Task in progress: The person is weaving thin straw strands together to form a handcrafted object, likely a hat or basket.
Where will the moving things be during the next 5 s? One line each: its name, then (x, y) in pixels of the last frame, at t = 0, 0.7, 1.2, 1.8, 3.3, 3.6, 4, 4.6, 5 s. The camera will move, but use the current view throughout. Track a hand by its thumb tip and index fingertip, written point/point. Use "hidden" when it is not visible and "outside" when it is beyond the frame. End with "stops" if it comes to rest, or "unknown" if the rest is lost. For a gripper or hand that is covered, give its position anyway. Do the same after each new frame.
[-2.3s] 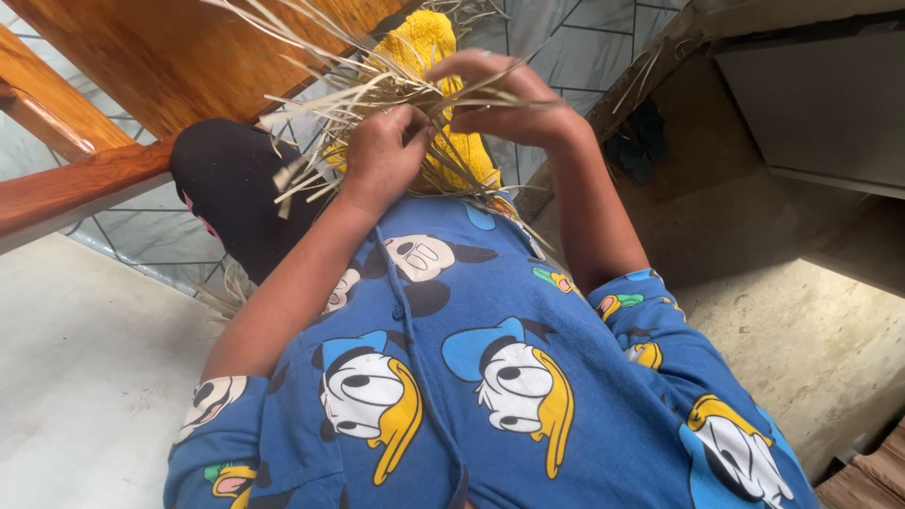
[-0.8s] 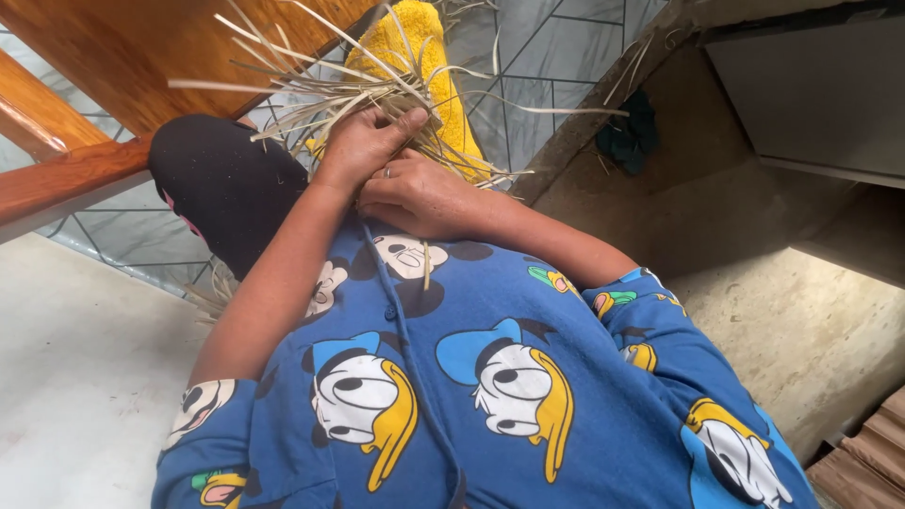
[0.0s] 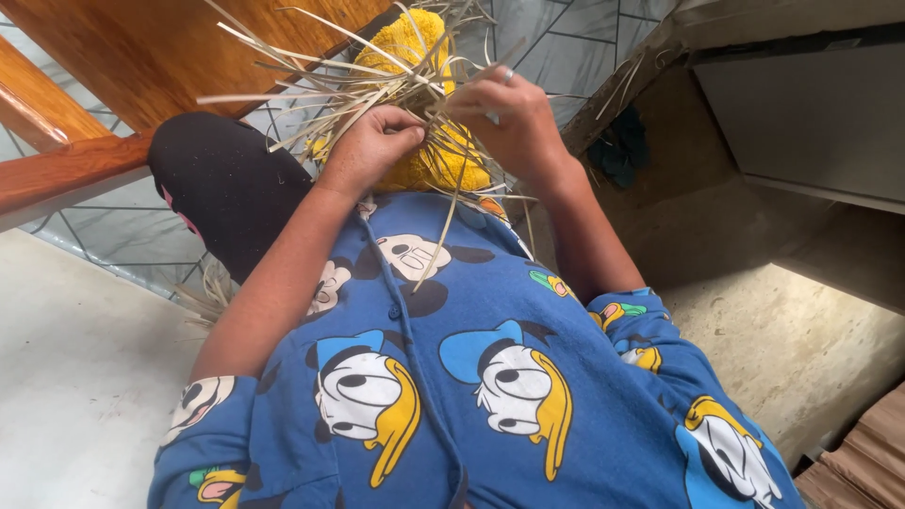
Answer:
woven straw piece with loose strands: (413, 96) (404, 86) (404, 88) (409, 86) (412, 89) (421, 81) (429, 84) (434, 90) (434, 92)
left hand: (421, 132)/(426, 132) (435, 114)/(436, 117) (431, 119)/(430, 121) (423, 122)/(425, 134) (432, 120)/(417, 141) (430, 117)/(414, 135) (439, 123)/(425, 130) (437, 117)/(437, 124) (445, 127)/(434, 134)
right hand: (451, 109)/(451, 107) (429, 100)/(431, 106) (441, 104)/(431, 98) (426, 101)/(428, 102) (434, 94)/(430, 98) (455, 52)/(466, 24) (443, 113)/(445, 102) (451, 150)/(450, 154) (442, 140)/(446, 144)

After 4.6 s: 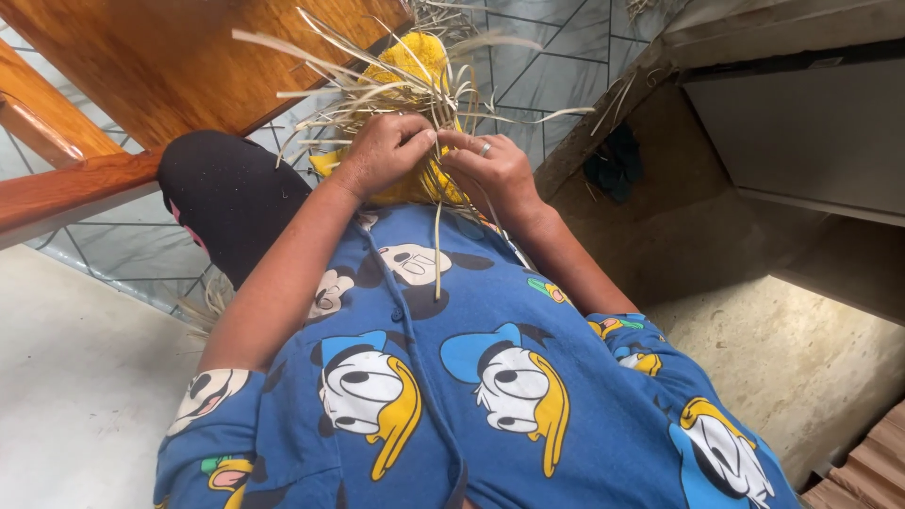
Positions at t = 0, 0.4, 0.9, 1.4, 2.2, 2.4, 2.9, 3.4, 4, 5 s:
woven straw piece with loose strands: (430, 107) (430, 109) (436, 114) (430, 122) (431, 123) (430, 123) (430, 124) (432, 126) (420, 129) (418, 130)
left hand: (433, 133)/(433, 140) (440, 143)/(430, 149) (435, 147)/(440, 140) (434, 148)/(428, 150) (434, 146)/(443, 145) (434, 147)/(439, 146) (438, 153)/(442, 147) (437, 149)/(438, 149) (428, 144)/(422, 151) (426, 148)/(427, 150)
right hand: (446, 164)/(445, 167) (438, 155)/(442, 158) (449, 136)/(444, 139) (456, 137)/(465, 132) (445, 174)/(443, 172) (450, 166)/(461, 157) (442, 162)/(449, 170) (456, 149)/(456, 142) (431, 157)/(448, 153) (435, 152)/(439, 151)

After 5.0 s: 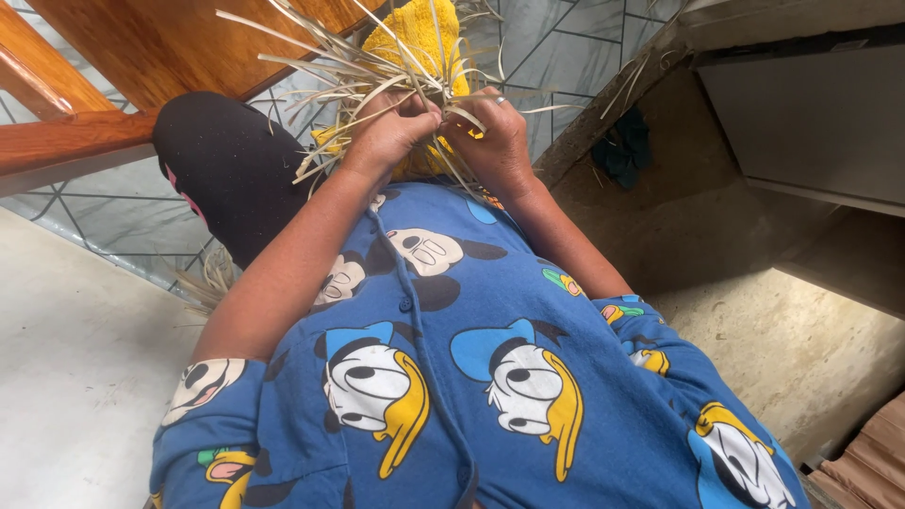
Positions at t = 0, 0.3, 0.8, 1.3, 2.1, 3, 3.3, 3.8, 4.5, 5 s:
left hand: (438, 117)/(439, 119) (442, 116)/(426, 129) (446, 115)/(426, 125) (449, 120)/(438, 124) (448, 127)/(454, 124) (442, 134)/(427, 138) (447, 133)/(442, 131) (442, 134)/(434, 137) (440, 126)/(431, 125) (453, 130)/(426, 87)
right hand: (448, 121)/(452, 119) (443, 116)/(444, 106) (452, 107)/(453, 103) (462, 109)/(449, 109) (466, 134)/(480, 153) (453, 115)/(458, 122) (467, 113)/(471, 113) (437, 106)/(448, 95) (627, 133)/(531, 167) (438, 102)/(437, 111)

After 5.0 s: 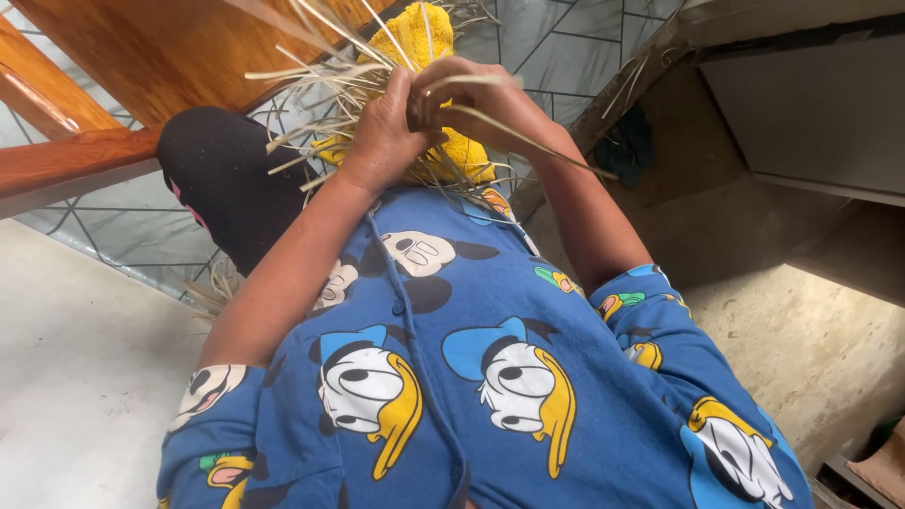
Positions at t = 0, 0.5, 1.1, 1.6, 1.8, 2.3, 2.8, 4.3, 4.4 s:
left hand: (447, 134)/(419, 93) (379, 132)/(400, 136) (404, 141)/(406, 136) (404, 148)/(406, 146) (409, 135)/(416, 125) (408, 136)/(404, 134) (381, 126)/(409, 127) (426, 126)/(424, 129) (426, 126)/(422, 131)
right hand: (429, 107)/(428, 116) (434, 102)/(421, 106) (434, 114)/(410, 103) (442, 122)/(412, 107) (432, 123)/(416, 123) (421, 131)/(423, 134) (422, 140)/(413, 129) (410, 91)/(411, 83) (426, 88)/(436, 81)

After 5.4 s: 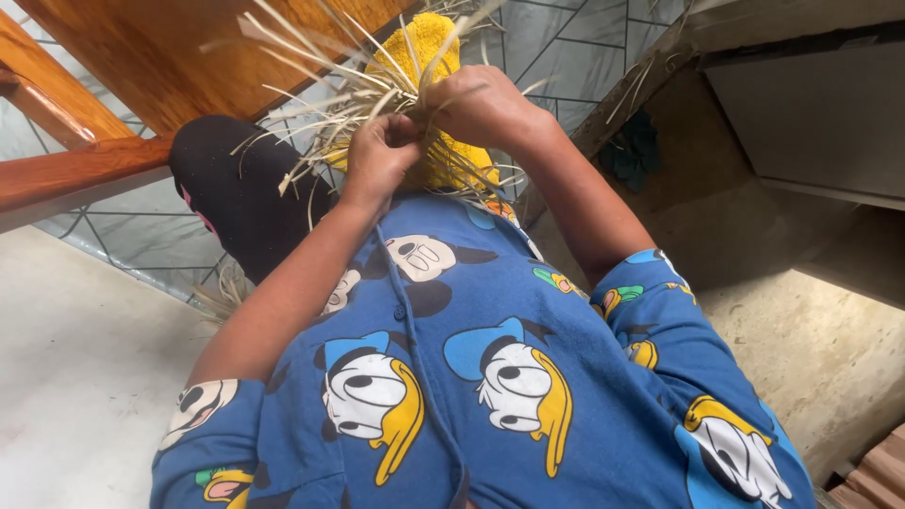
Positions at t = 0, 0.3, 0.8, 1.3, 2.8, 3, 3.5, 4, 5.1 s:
left hand: (430, 143)/(420, 134) (433, 135)/(424, 135) (427, 135)/(428, 134) (420, 136)/(426, 133) (416, 148)/(419, 143) (411, 142)/(408, 141) (402, 136)/(405, 137) (406, 139)/(414, 139) (371, 153)/(397, 141)
right hand: (447, 108)/(441, 115) (445, 104)/(449, 111) (426, 120)/(439, 125) (425, 134)/(423, 134) (375, 237)/(369, 244) (368, 230)/(366, 238) (456, 152)/(447, 145) (420, 121)/(404, 99) (423, 148)/(417, 147)

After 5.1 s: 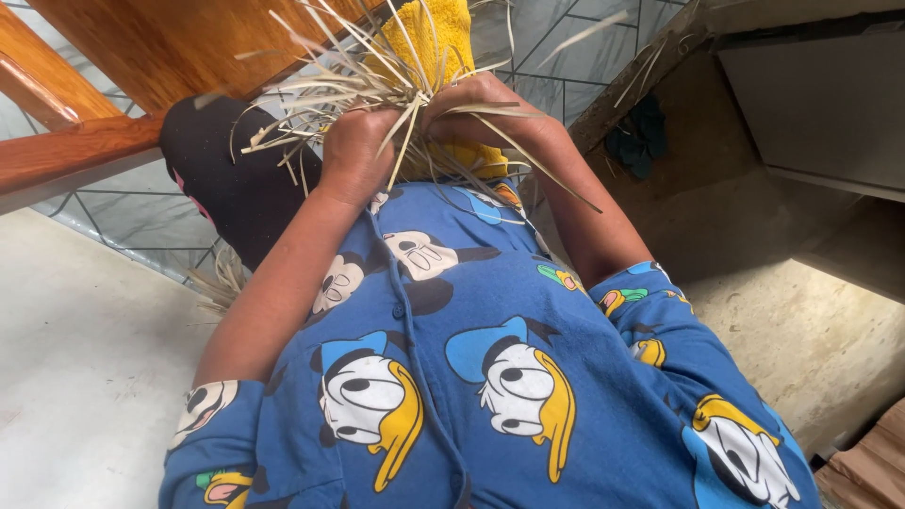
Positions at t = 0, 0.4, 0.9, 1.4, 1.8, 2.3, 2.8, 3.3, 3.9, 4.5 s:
left hand: (374, 138)/(402, 126) (414, 139)/(409, 147) (421, 126)/(413, 139) (422, 124)/(422, 125) (424, 130)/(430, 125) (419, 124)/(423, 128) (419, 121)/(421, 113) (419, 118)/(424, 110) (417, 128)/(425, 120) (433, 129)/(438, 124)
right hand: (430, 135)/(423, 134) (414, 114)/(414, 116) (419, 121)/(417, 116) (429, 157)/(423, 156) (429, 145)/(431, 138) (427, 110)/(423, 104) (455, 139)/(472, 145) (433, 137)/(441, 137) (436, 110)/(433, 116) (432, 100)/(433, 98)

